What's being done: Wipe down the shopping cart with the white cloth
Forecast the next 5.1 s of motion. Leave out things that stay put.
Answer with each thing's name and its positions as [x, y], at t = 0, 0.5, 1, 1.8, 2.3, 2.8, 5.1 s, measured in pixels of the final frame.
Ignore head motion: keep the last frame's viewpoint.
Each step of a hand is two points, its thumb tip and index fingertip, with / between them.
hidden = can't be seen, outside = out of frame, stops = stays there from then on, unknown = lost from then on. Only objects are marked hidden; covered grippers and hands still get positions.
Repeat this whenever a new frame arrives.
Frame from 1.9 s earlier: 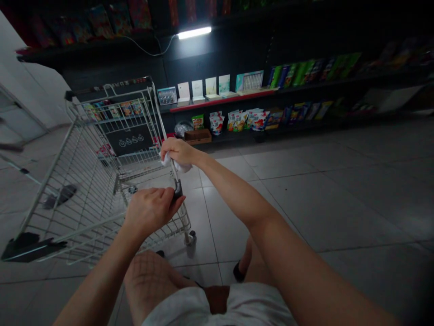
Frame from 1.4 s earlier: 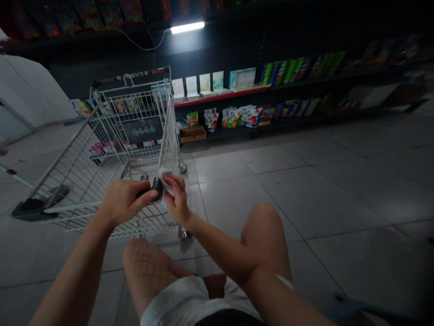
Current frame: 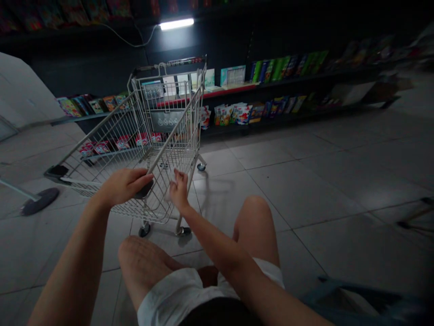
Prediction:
metal shopping cart: [149, 149] [150, 149] [149, 149] [142, 153] [139, 156] [142, 152] [139, 154]
white cloth: [174, 184] [166, 167] [161, 140] [156, 148] [146, 146] [154, 168] [135, 237]
left hand: [152, 177]/[141, 187] [152, 178]/[141, 188] [155, 187]/[144, 191] [132, 200]/[123, 205] [127, 180]/[122, 189] [128, 176]/[119, 187] [126, 174]/[120, 184]
right hand: [175, 187]/[175, 173] [167, 180]/[164, 162] [163, 152]/[152, 154] [161, 147]/[151, 151] [158, 154]/[143, 148] [161, 176]/[152, 166] [135, 248]/[137, 225]

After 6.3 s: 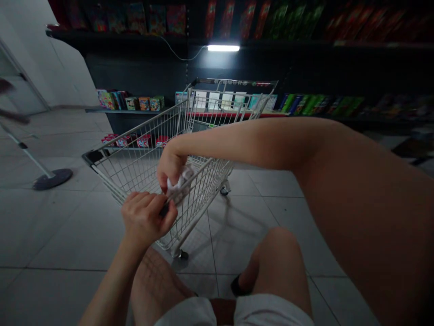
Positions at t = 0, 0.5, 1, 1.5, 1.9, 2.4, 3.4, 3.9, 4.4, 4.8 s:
metal shopping cart: [180, 168] [183, 168] [189, 168] [191, 168] [191, 171] [195, 171] [200, 170] [203, 174] [206, 174] [226, 181]
white cloth: [180, 186] [188, 180] [191, 173] [195, 164] [153, 187] [230, 149] hidden [238, 159] [295, 138] [282, 155]
left hand: [172, 202]/[166, 209] [169, 202]/[164, 210] [165, 203]/[154, 206] [148, 200]/[138, 204] [140, 196]/[128, 200] [131, 193]/[125, 193] [186, 176]/[172, 187] [183, 178]/[168, 189] [179, 178]/[173, 174] [257, 173]/[239, 170]

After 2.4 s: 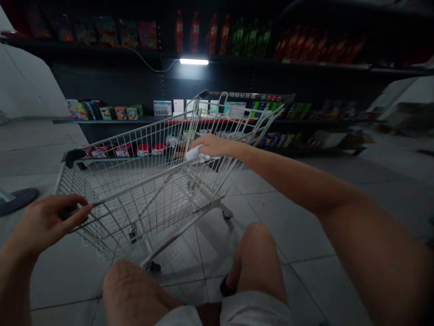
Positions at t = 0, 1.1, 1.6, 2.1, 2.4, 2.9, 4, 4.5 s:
metal shopping cart: [166, 177] [169, 176] [172, 179] [175, 178] [191, 183] [191, 177] [179, 173] [173, 171]
white cloth: [195, 154] hidden [205, 162] [247, 140] [237, 156] [241, 152] [218, 191] [230, 153]
left hand: [95, 206]/[90, 207] [154, 183]/[142, 195] [150, 185]/[138, 197] [146, 185]/[142, 182] [217, 173]/[204, 172] [218, 170]/[216, 164] [198, 169]/[196, 164] [191, 173]/[189, 166]

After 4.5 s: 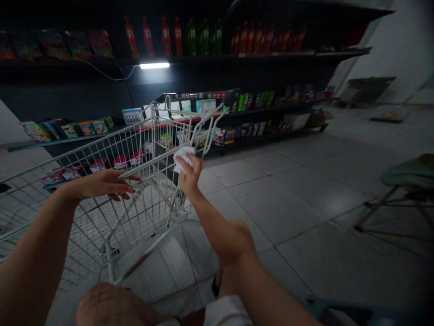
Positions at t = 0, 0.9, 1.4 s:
metal shopping cart: [115, 190] [105, 190] [99, 193]
white cloth: [182, 158] [169, 202] [169, 159]
left hand: [133, 189]/[139, 180] [108, 192]/[114, 192] [165, 145]/[159, 156]
right hand: [182, 168]/[175, 160] [172, 209]/[164, 207] [169, 168]/[161, 157]

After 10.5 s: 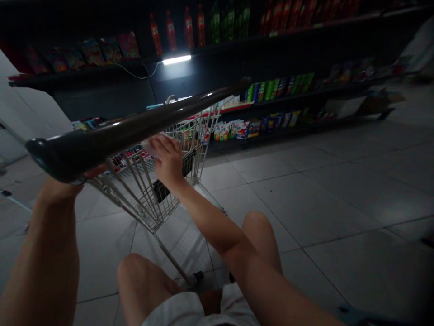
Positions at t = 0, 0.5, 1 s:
white cloth: [151, 147] [157, 143] [164, 130]
left hand: [110, 163]/[112, 150] [113, 166]/[113, 149] [124, 147]/[122, 136]
right hand: [158, 153]/[143, 135] [167, 147]/[152, 137] [171, 133]/[159, 127]

